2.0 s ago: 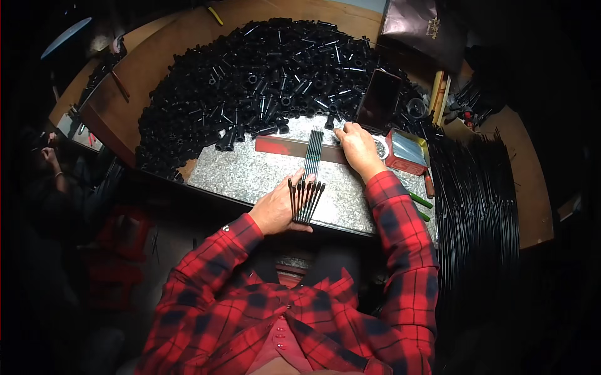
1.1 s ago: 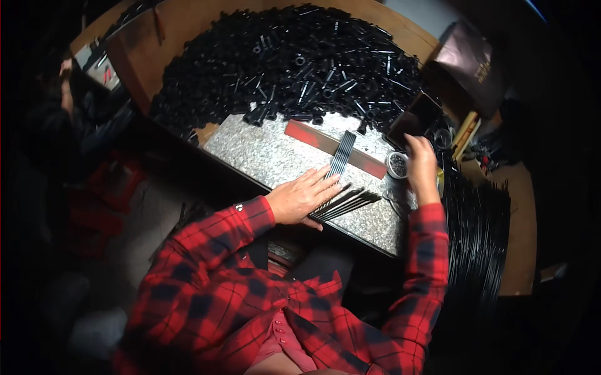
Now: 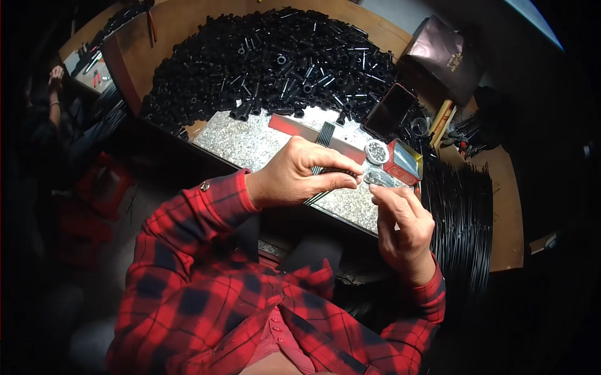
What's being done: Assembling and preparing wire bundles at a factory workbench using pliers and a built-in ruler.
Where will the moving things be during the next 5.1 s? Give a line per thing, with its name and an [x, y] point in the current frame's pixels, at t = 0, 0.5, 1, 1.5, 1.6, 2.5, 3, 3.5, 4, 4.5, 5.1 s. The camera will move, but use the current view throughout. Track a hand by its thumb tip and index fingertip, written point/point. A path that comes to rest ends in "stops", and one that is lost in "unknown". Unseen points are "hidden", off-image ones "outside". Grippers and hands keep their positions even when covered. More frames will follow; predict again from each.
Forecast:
bundle of black umbrella ribs: [324, 174] [325, 172] [322, 168] [306, 180] [304, 181] [324, 180] [323, 182] [323, 183] [317, 188] [342, 182] [286, 187]
left hand: [349, 184]/[360, 175] [346, 187]/[356, 179] [352, 180]/[359, 173] [361, 183]/[367, 175] [361, 185]/[366, 176] [347, 197]/[357, 186] [344, 209]/[353, 186] [342, 210]/[355, 185] [304, 218]/[324, 186] [352, 203]/[353, 186] [259, 162]/[270, 166]
right hand: [387, 202]/[379, 183] [384, 200]/[374, 183] [389, 197]/[376, 179] [392, 192]/[384, 174] [392, 190]/[383, 173] [386, 201]/[376, 183] [381, 200]/[373, 181] [366, 201]/[368, 179] [360, 182]/[359, 173] [459, 126]/[448, 110] [309, 197]/[287, 191]

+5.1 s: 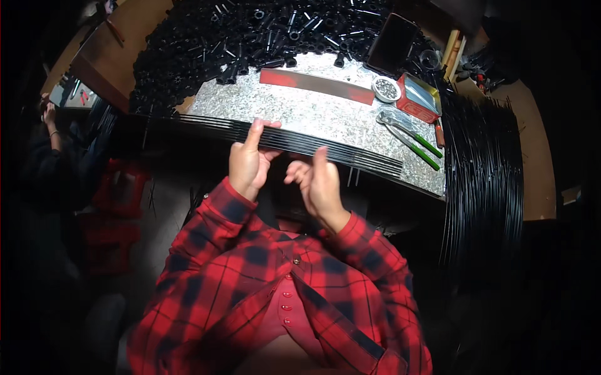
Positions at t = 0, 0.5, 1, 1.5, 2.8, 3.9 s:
bundle of black umbrella ribs: [291, 142] [345, 134] [306, 152] [324, 168] [313, 164] [308, 169]
small black plastic stem cap: hidden hidden hidden hidden [284, 85] [292, 117]
left hand: [257, 121]/[271, 123] [315, 182]/[327, 186] [295, 85]/[301, 61] [338, 142]/[355, 111] [287, 90]/[288, 78] [283, 113]/[296, 99]
right hand: [317, 148]/[294, 146] [376, 92]/[358, 112] [289, 179]/[296, 181] [302, 151]/[297, 147] [307, 150]/[306, 156] [307, 149]/[302, 157]

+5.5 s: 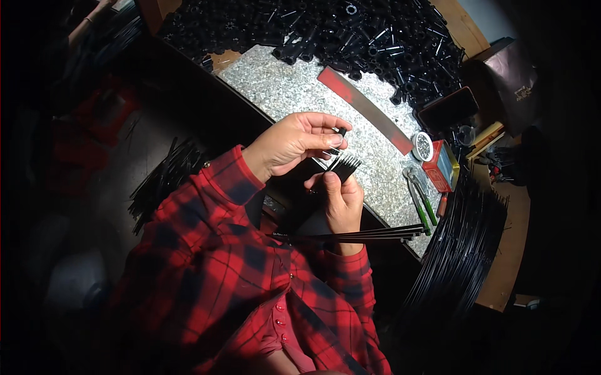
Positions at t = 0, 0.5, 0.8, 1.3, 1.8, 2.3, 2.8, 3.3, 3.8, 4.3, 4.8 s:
bundle of black umbrella ribs: [329, 187] [327, 187] [325, 190] [325, 193] [313, 200] [314, 204] [306, 200] [307, 202] [312, 204] [313, 194] [318, 196]
small black plastic stem cap: [339, 140] [338, 144] [340, 147] [340, 152] [335, 148] [334, 152] [329, 149] [327, 147] [336, 155] [342, 154] [353, 159]
thin silver wire: [322, 163] [321, 164] [323, 166] [336, 157] [327, 152] [341, 165] [342, 165] [344, 162] [352, 168] hidden hidden
left hand: [337, 139]/[349, 127] [337, 142]/[349, 133] [335, 143]/[348, 137] [329, 168]/[340, 157] [325, 162]/[339, 150] [326, 170]/[339, 156] [315, 157]/[329, 156] [314, 152]/[332, 155] [322, 154]/[340, 162] [330, 158]/[351, 160] [341, 160]/[362, 163]
right hand: [329, 173]/[317, 176] [328, 172]/[317, 175] [328, 172]/[317, 174] [326, 175]/[317, 174] [316, 176]/[315, 176] [316, 180]/[314, 180] [307, 180]/[304, 176] [318, 175]/[314, 186] [331, 179]/[322, 183] [356, 193]/[358, 197] [396, 91]/[400, 91]

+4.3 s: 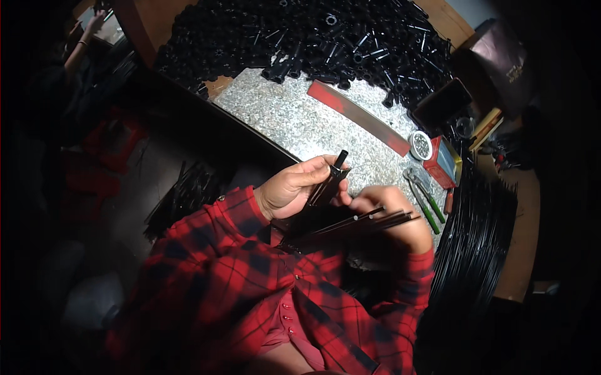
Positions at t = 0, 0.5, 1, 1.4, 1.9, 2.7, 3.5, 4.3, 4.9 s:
bundle of black umbrella ribs: [315, 204] [319, 206] [322, 214] [318, 227] [322, 232] [316, 219] [313, 215] stops
small black plastic stem cap: [339, 163] [350, 167] [354, 168] [352, 178] hidden hidden hidden hidden hidden
black plastic runner sleeve: [388, 99] [392, 93] [380, 135] [363, 156] [358, 159] [357, 156] [343, 152] [333, 147] [331, 145]
thin silver wire: hidden hidden hidden hidden [352, 177] [344, 175] [333, 173] [346, 177] [346, 178]
left hand: [327, 168]/[349, 168] [338, 169]/[360, 170] [342, 172]/[365, 175] [345, 179]/[360, 196] [346, 181]/[358, 198] [332, 171]/[353, 182] [325, 172]/[343, 183] [319, 166]/[343, 164] [318, 165]/[340, 165]
right hand: [358, 200]/[361, 204] [392, 94]/[395, 93] [376, 134]/[380, 109] [368, 154]/[372, 125] [360, 157]/[367, 130] [342, 187]/[346, 167] [332, 194]/[339, 175] [328, 184]/[320, 202] [327, 183]/[318, 197]

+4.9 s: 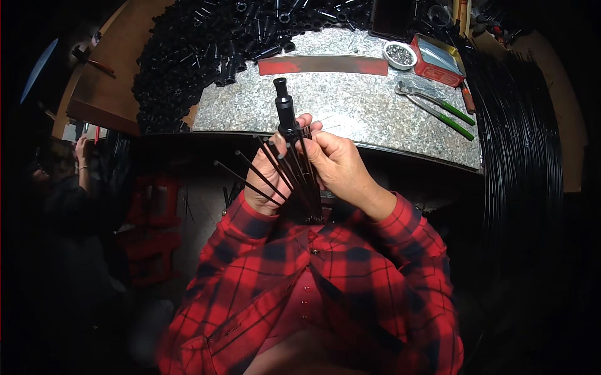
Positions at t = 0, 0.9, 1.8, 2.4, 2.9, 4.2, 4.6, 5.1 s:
bundle of black umbrella ribs: [300, 180] [304, 184] [277, 168] [255, 173] [260, 183] [239, 173] [231, 144] [219, 127]
black plastic runner sleeve: [285, 108] [297, 116] [269, 88] [236, 102] [235, 117] [206, 126] [232, 121] [219, 112]
thin silver wire: [317, 128] [321, 134] [291, 131] [270, 129] [258, 137] [235, 132] hidden hidden
left hand: [277, 132]/[304, 120] [285, 142]/[317, 125] [238, 121]/[254, 99] [250, 136]/[238, 119] [243, 148]/[241, 124] [237, 140]/[226, 133] [249, 136]/[240, 123] [246, 130]/[244, 116]
right hand: [300, 143]/[304, 160] [307, 154]/[312, 173] [280, 139]/[287, 142] [259, 151]/[271, 150] [257, 155]/[272, 158] [242, 153]/[251, 148] [348, 128]/[354, 103] [444, 117]/[455, 114]

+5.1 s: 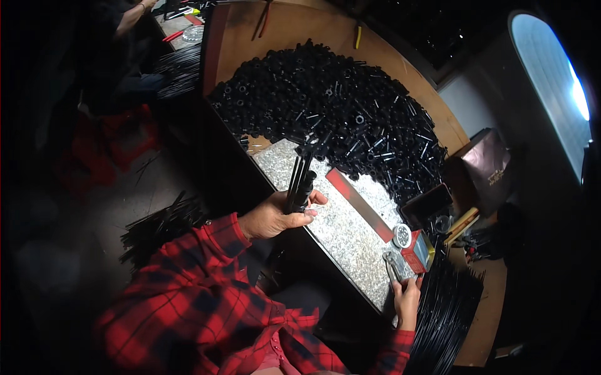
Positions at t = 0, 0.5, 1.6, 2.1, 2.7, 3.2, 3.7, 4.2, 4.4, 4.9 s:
bundle of black umbrella ribs: [295, 195] [285, 210] [279, 229] [283, 248] [294, 252] [299, 248] [292, 243] [293, 248] [298, 252] [285, 236]
green-handled pliers: [394, 274] [368, 269] [341, 260] [312, 298] [315, 301] [322, 287] [323, 282] [333, 289] [339, 291] [313, 284]
black plastic runner sleeve: [305, 187] [296, 202] [288, 211] [295, 242] [307, 247] [310, 241] [306, 232] [305, 245] [309, 249] [294, 229]
thin silver wire: hidden hidden [301, 230] [299, 259] [301, 260] [305, 255] [302, 248] [303, 260] [308, 264] [294, 246]
left hand: [312, 218]/[316, 207] [300, 226]/[295, 222] [308, 251]/[301, 220] [297, 288]/[305, 256] [300, 296]/[311, 264] [304, 291]/[317, 255] [311, 280]/[314, 237] [306, 293]/[309, 247] [308, 297]/[309, 252] [303, 279]/[298, 236]
right hand: [395, 286]/[403, 288] [370, 280]/[380, 281] [346, 270]/[356, 267] [307, 326]/[305, 314] [315, 326]/[312, 323] [326, 310]/[332, 281] [327, 298]/[335, 290] [346, 298]/[358, 296] [355, 298]/[368, 294] [317, 303]/[324, 300]

